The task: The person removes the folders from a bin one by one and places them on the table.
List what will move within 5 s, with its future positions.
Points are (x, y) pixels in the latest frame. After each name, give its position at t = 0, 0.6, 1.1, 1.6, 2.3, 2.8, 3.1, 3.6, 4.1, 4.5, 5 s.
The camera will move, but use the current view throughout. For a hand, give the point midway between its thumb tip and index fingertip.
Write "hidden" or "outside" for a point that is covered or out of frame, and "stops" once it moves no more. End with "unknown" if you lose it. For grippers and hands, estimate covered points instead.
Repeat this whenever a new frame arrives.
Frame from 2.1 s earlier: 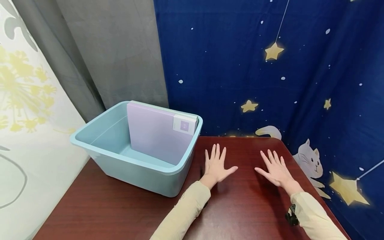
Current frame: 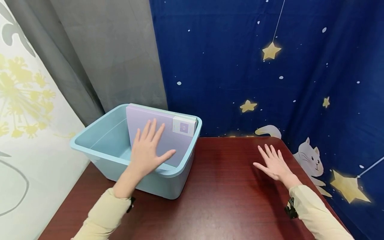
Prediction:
left hand: (166, 138) (115, 139) (105, 147) (104, 150) stops

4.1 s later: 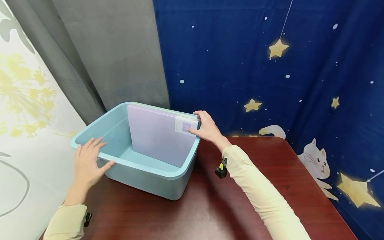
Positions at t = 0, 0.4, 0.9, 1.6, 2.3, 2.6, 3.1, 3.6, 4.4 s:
purple folder: (160, 137) (160, 136) (158, 137) (157, 137) (161, 133) (163, 130) (165, 122) (172, 107) (185, 90)
right hand: (187, 122) (187, 122) (182, 126) (177, 126) (181, 119) (184, 115) (190, 110) (202, 102) (225, 96)

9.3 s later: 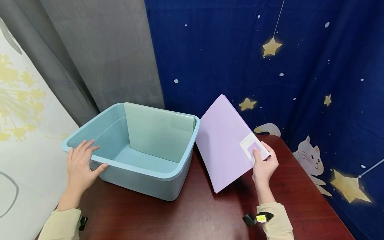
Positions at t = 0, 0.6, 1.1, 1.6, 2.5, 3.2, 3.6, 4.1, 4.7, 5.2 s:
purple folder: (229, 144) (225, 150) (222, 155) (223, 158) (222, 164) (223, 167) stops
right hand: (256, 146) (252, 151) (248, 156) (249, 161) (248, 166) (250, 171) (250, 170) (250, 164) (241, 152) (231, 139)

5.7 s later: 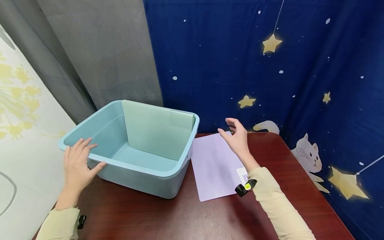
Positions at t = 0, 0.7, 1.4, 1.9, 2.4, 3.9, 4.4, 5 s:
pale green folder: (156, 131) (156, 131) (156, 131) (156, 131) (156, 131) (155, 130) (158, 124) (162, 109)
right hand: (219, 124) (207, 116) (192, 113) (185, 113) (181, 114) (178, 116) (183, 109) (191, 99)

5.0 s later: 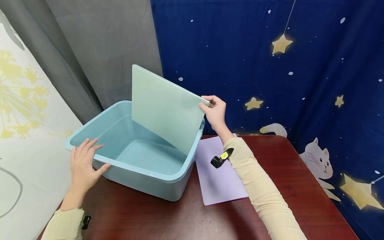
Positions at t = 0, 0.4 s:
pale green folder: (167, 111) (170, 94)
right hand: (197, 100) (206, 91)

